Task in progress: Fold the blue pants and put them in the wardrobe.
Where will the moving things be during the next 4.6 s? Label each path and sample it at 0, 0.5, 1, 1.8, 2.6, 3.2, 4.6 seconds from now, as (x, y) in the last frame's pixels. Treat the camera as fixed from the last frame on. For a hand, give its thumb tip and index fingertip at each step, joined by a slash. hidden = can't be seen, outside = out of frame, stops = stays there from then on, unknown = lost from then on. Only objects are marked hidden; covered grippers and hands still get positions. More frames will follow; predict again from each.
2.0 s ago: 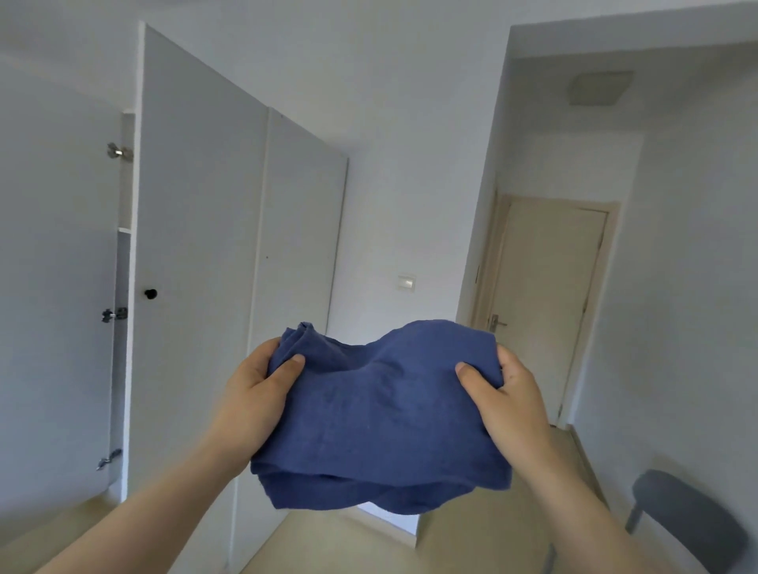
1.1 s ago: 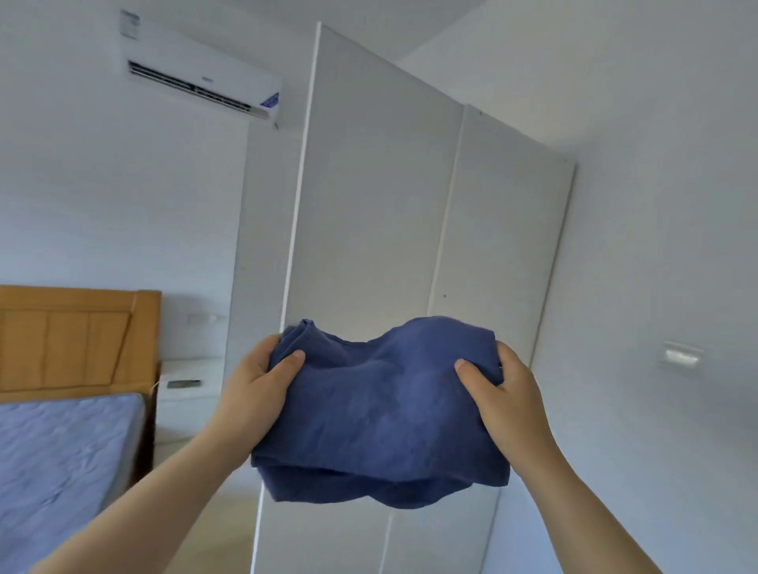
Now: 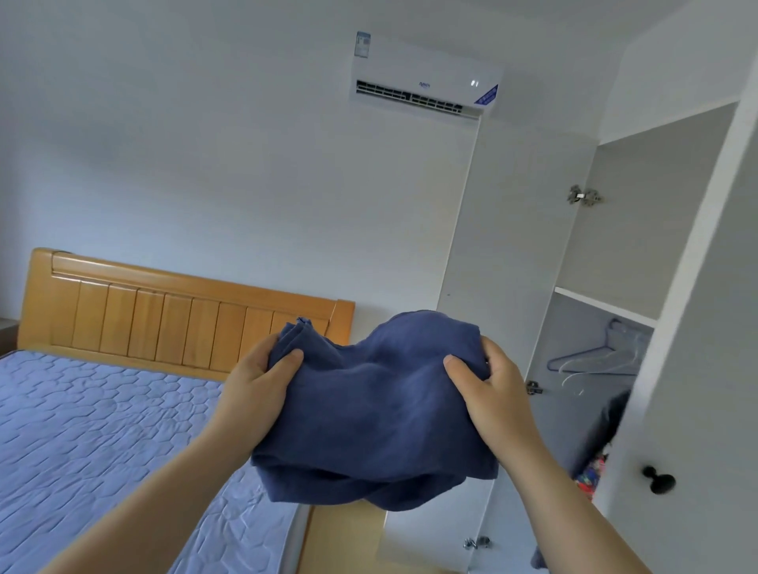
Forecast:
folded blue pants: (377, 412) (406, 331) (451, 313) (565, 299) (633, 301) (675, 317) (689, 291)
left hand: (296, 348)/(308, 340) (355, 291)/(362, 280) (415, 281)/(420, 275) (534, 273)/(542, 266) (603, 266)/(616, 260) (629, 290)/(635, 290) (667, 260)/(667, 266)
right hand: (450, 358)/(448, 342) (458, 299)/(456, 291) (493, 293)/(491, 287) (607, 280)/(601, 274) (672, 285)/(667, 282) (733, 320)/(752, 313) (709, 292)/(707, 293)

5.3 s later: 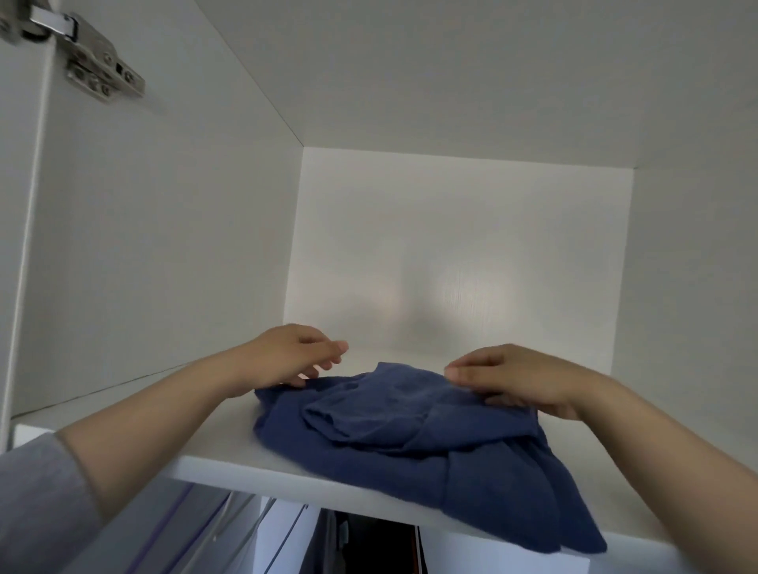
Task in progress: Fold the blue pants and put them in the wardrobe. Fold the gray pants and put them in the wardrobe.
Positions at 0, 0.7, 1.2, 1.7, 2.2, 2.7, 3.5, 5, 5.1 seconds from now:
folded blue pants: (426, 444) (424, 446) (390, 422) (329, 388) (313, 359) (322, 355) (331, 350) hidden hidden
left hand: (349, 343)/(342, 363) (385, 421)/(374, 418) (374, 432)/(369, 407) (316, 391)/(302, 372) (304, 362)/(291, 351) (302, 348)/(295, 339) (315, 332)/(306, 318) unknown
right hand: (448, 378)/(441, 380) (449, 407)/(454, 414) (398, 434)/(400, 400) (339, 388)/(346, 373) (323, 361)/(330, 348) (333, 356)/(334, 348) (365, 339)/(371, 336) unknown

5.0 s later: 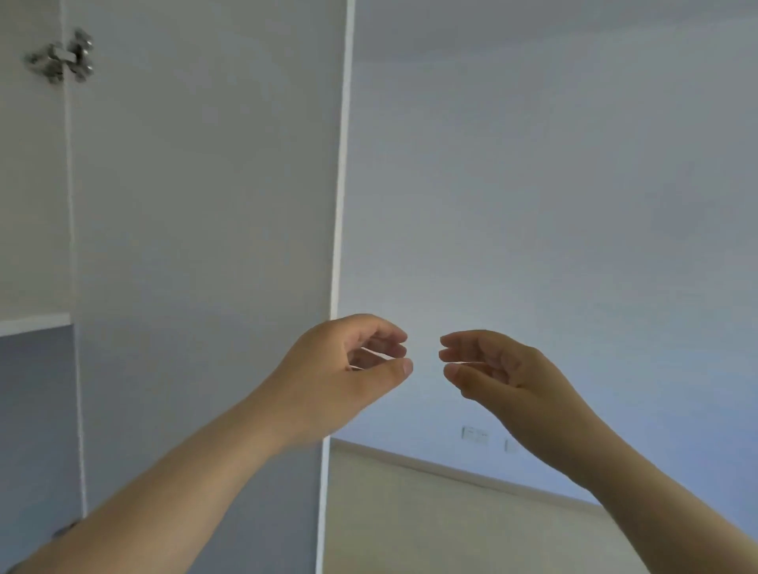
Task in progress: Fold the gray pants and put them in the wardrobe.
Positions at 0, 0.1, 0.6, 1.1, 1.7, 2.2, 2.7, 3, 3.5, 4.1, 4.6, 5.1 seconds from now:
left hand: (408, 361)/(412, 338) (457, 375)/(458, 355) (518, 380)/(516, 362) (528, 363)/(529, 354) (552, 322)/(553, 315) (557, 301)/(558, 295) (622, 307)/(624, 301) (683, 321)/(685, 315) outside outside outside outside
right hand: (447, 368)/(438, 342) (497, 380)/(488, 358) (556, 383)/(556, 366) (581, 365)/(582, 353) (590, 320)/(592, 311) (585, 299)/(588, 291) (652, 308)/(656, 301) (711, 322)/(718, 316) outside outside outside outside

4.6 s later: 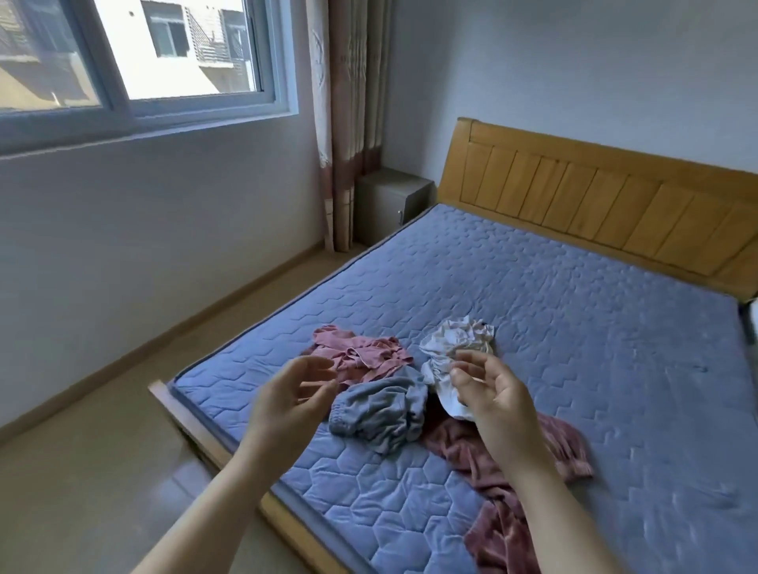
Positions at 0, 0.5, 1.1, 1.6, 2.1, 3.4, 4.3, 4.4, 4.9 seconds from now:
gray short pants: (380, 409) (380, 409) (380, 409) (380, 409) (380, 409) (391, 334) (426, 191) (425, 190) (427, 215)
left hand: (334, 385)/(335, 368) (333, 360)/(337, 351) (346, 358)/(348, 353) (338, 383)/(338, 381) (345, 402)/(334, 401) (393, 297)/(395, 300) (446, 107)/(448, 109) (445, 102)/(447, 105) (423, 142)/(417, 159)
right hand: (454, 371)/(454, 359) (424, 375)/(426, 365) (416, 369)/(420, 365) (383, 393)/(386, 393) (382, 408)/(384, 406) (437, 344)/(439, 340) (432, 156)/(445, 155) (442, 160)/(441, 158) (472, 97)/(472, 121)

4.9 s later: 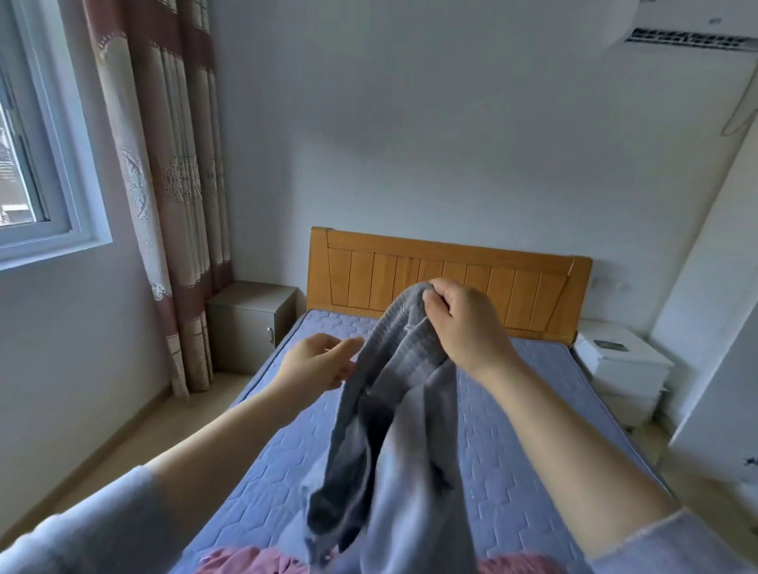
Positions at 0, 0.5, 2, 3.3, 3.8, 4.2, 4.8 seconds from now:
gray short pants: (397, 444) (467, 441) (362, 415) (399, 462) (394, 452) (497, 505) (456, 490)
left hand: (362, 339)/(353, 356) (436, 430)/(429, 378) (339, 278)/(326, 303) (276, 374)/(266, 379) (285, 353)/(257, 366) (327, 412)/(314, 411) (460, 419)/(458, 412)
right hand: (428, 289)/(438, 320) (464, 262)/(479, 291) (428, 324)/(442, 331) (526, 349)/(557, 356) (534, 370)/(542, 383) (504, 388)/(516, 400) (511, 358)/(521, 371)

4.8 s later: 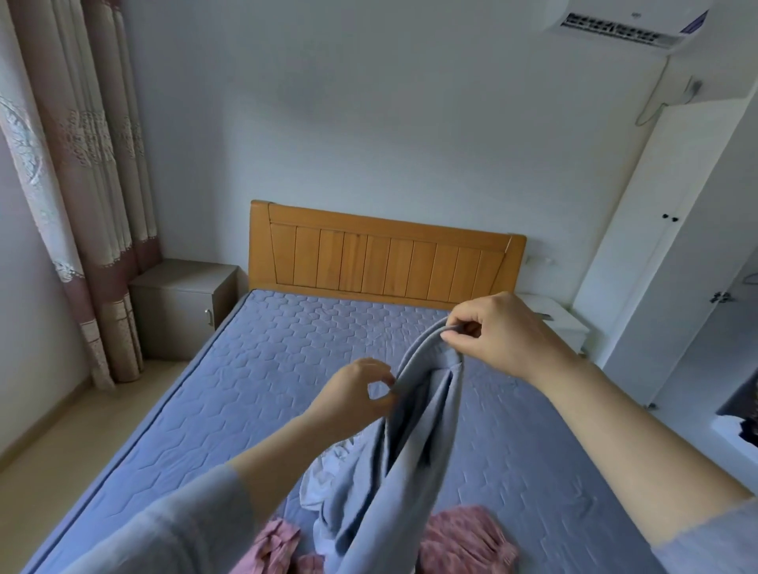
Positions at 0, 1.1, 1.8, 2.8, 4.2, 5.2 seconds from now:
gray short pants: (394, 462) (410, 448) (387, 451) (389, 467) (329, 480) (337, 501)
left hand: (398, 394)/(396, 386) (338, 426)/(319, 432) (286, 359)/(276, 366) (370, 351)/(361, 357) (331, 370)/(352, 362) (295, 403)/(328, 385)
right hand: (445, 332)/(454, 344) (509, 297)/(508, 307) (529, 362)/(528, 351) (431, 363)/(426, 341) (389, 449)/(401, 437) (397, 445)/(418, 415)

